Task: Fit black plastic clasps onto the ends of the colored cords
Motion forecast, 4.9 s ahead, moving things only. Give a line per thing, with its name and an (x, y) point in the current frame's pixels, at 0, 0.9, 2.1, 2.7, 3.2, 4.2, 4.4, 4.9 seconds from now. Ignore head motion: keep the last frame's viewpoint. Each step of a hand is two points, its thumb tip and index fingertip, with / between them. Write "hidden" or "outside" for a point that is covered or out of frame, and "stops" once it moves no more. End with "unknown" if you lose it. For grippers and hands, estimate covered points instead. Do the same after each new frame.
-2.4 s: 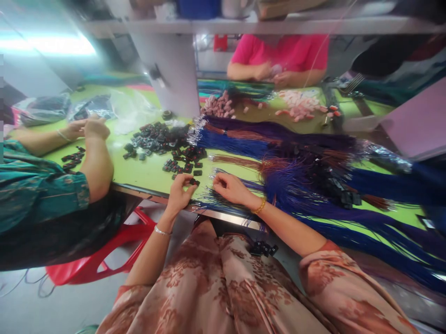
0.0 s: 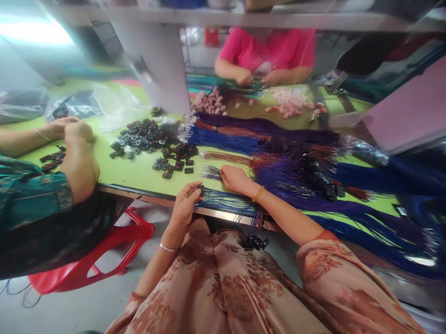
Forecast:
black plastic clasp: (201, 188) (206, 186) (209, 182) (209, 181) (208, 182) (212, 183) (212, 184) (302, 148)
purple cord with metal tip: (217, 173) (211, 185) (234, 186) hidden hidden hidden hidden hidden
brown cord with metal tip: hidden hidden (223, 157) (241, 161) (215, 180) (215, 183) (215, 184) hidden
left hand: (201, 190)/(201, 184) (204, 186)/(204, 179) (209, 181)/(207, 178) (209, 182)/(207, 178) (209, 181)/(207, 177) (211, 182)/(209, 178) (211, 183)/(209, 179) (204, 177)/(205, 174)
right hand: (223, 176)/(222, 177) (213, 188)/(215, 189) (229, 159)/(229, 162) (209, 161)/(208, 163) (218, 183)/(218, 184) (216, 184)/(216, 184) (216, 183)/(215, 183) (293, 150)/(299, 138)

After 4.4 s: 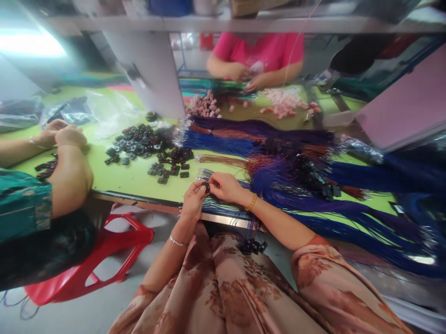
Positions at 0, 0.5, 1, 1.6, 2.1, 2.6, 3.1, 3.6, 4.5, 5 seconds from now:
black plastic clasp: (207, 187) (295, 149) (297, 161) hidden hidden hidden hidden hidden hidden hidden
black plastic clasp: hidden hidden hidden (181, 178) (177, 182) (179, 187) (195, 192) (196, 193) stops
blue cord with metal tip: hidden hidden hidden hidden hidden (200, 191) (201, 193) (201, 194) (220, 204) (221, 202)
left hand: (206, 187)/(204, 182) (198, 181)/(200, 178) (183, 177)/(185, 170) (183, 182)/(183, 174) (175, 182)/(176, 178) (179, 191)/(176, 181) (195, 196)/(194, 186) (197, 197)/(194, 187) (197, 202)/(193, 195) (198, 200)/(194, 191)
right hand: (211, 187)/(211, 187) (286, 151)/(292, 139) (289, 161)/(298, 152) (218, 197)/(218, 196) (214, 195)/(213, 197) (206, 193)/(205, 194) (204, 195)/(206, 198) (204, 195)/(207, 200) (216, 185)/(217, 186) (209, 183)/(208, 184)

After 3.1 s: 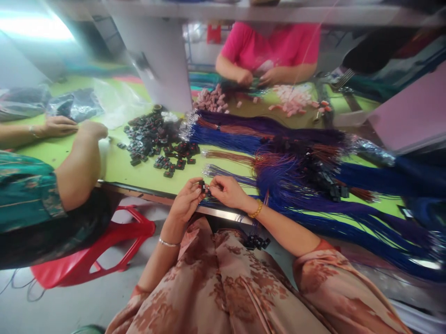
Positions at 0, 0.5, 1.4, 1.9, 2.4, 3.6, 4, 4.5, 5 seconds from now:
blue cord with metal tip: (208, 187) (208, 188) (227, 199) (228, 197) hidden (233, 196) (233, 197) (233, 197) hidden
purple cord with metal tip: hidden hidden (217, 174) (212, 172) (213, 186) (233, 191) (233, 192) (233, 192) hidden
brown cord with metal tip: hidden hidden hidden hidden hidden hidden (221, 155) (209, 154) (216, 176)
right hand: (212, 190)/(213, 192) (211, 189)/(214, 194) (223, 180)/(223, 181) (216, 177)/(215, 179) (217, 188)/(218, 190) (227, 162)/(225, 165) (227, 159)/(226, 159) (212, 156)/(213, 160) (219, 178)/(220, 178)

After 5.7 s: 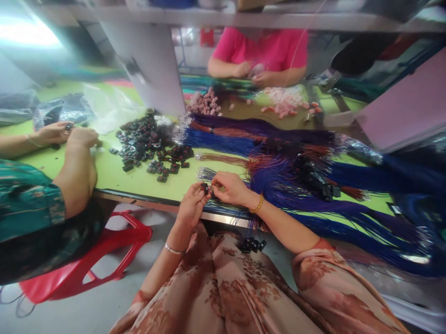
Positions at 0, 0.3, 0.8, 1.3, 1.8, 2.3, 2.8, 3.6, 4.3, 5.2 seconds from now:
black plastic clasp: (205, 187) (206, 190) (206, 183) (293, 160) hidden hidden hidden hidden hidden hidden
black plastic clasp: hidden hidden hidden hidden hidden (162, 184) (180, 187) (194, 188) stops
blue cord with metal tip: hidden hidden hidden hidden hidden hidden (201, 189) (201, 190) (200, 190) (221, 200)
left hand: (205, 191)/(203, 184) (207, 192)/(204, 186) (208, 187)/(203, 179) (212, 201)/(218, 192) (170, 186)/(170, 175) (167, 186)/(165, 182) (181, 190)/(178, 180) (195, 191)/(196, 179) (198, 192)/(197, 179) (197, 195)/(195, 186)
right hand: (214, 188)/(214, 189) (213, 190)/(213, 191) (214, 189)/(211, 182) (292, 164)/(300, 158) (222, 189)/(222, 191) (214, 190)/(212, 190) (206, 188)/(205, 190) (205, 191)/(207, 195) (202, 191)/(202, 194) (215, 180)/(214, 179)

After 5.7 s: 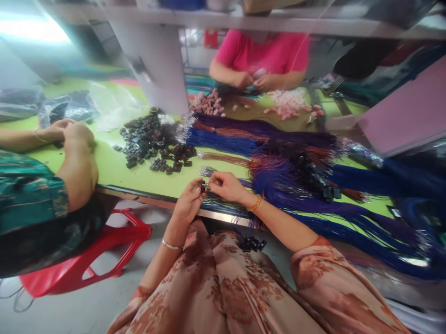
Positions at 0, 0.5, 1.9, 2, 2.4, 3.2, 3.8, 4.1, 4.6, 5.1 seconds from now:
black plastic clasp: (203, 187) (204, 187) (203, 189) (204, 190) (206, 191) (212, 196) (208, 190) (210, 190) (213, 188) (210, 186)
purple cord with metal tip: (208, 184) (209, 188) (229, 193) (229, 195) hidden hidden (233, 196) (234, 196) (235, 195) hidden
brown cord with metal tip: hidden hidden hidden hidden hidden hidden hidden (222, 157) (213, 152) (208, 169)
left hand: (202, 189)/(200, 180) (203, 189)/(202, 181) (202, 191)/(200, 184) (203, 191)/(201, 184) (205, 193)/(203, 185) (212, 200)/(215, 192) (208, 193)/(212, 187) (213, 195)/(213, 186) (214, 191)/(212, 184) (210, 187)/(208, 181)
right hand: (210, 186)/(211, 188) (212, 188)/(214, 191) (228, 183)/(225, 181) (222, 186)/(219, 183) (214, 192)/(214, 195) (216, 196)/(210, 198) (228, 159)/(228, 159) (228, 159)/(227, 158) (217, 153)/(216, 154) (212, 168)/(211, 170)

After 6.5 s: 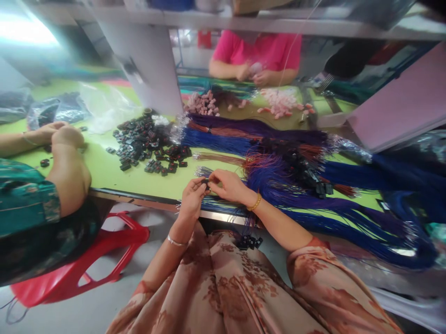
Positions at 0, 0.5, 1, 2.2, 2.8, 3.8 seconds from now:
black plastic clasp: (206, 184) (288, 148) hidden hidden hidden hidden
black plastic clasp: hidden hidden hidden (187, 181) (197, 187) (195, 188)
blue cord with metal tip: hidden hidden hidden (199, 189) (203, 189) (221, 198)
left hand: (208, 184)/(205, 179) (205, 185)/(203, 179) (175, 172)/(174, 170) (189, 185)/(187, 174) (197, 189)/(198, 178) (198, 192)/(197, 182)
right hand: (211, 185)/(210, 183) (293, 149)/(296, 141) (291, 155)/(304, 141) (203, 189)/(203, 191) (207, 190)/(207, 190) (211, 178)/(210, 180)

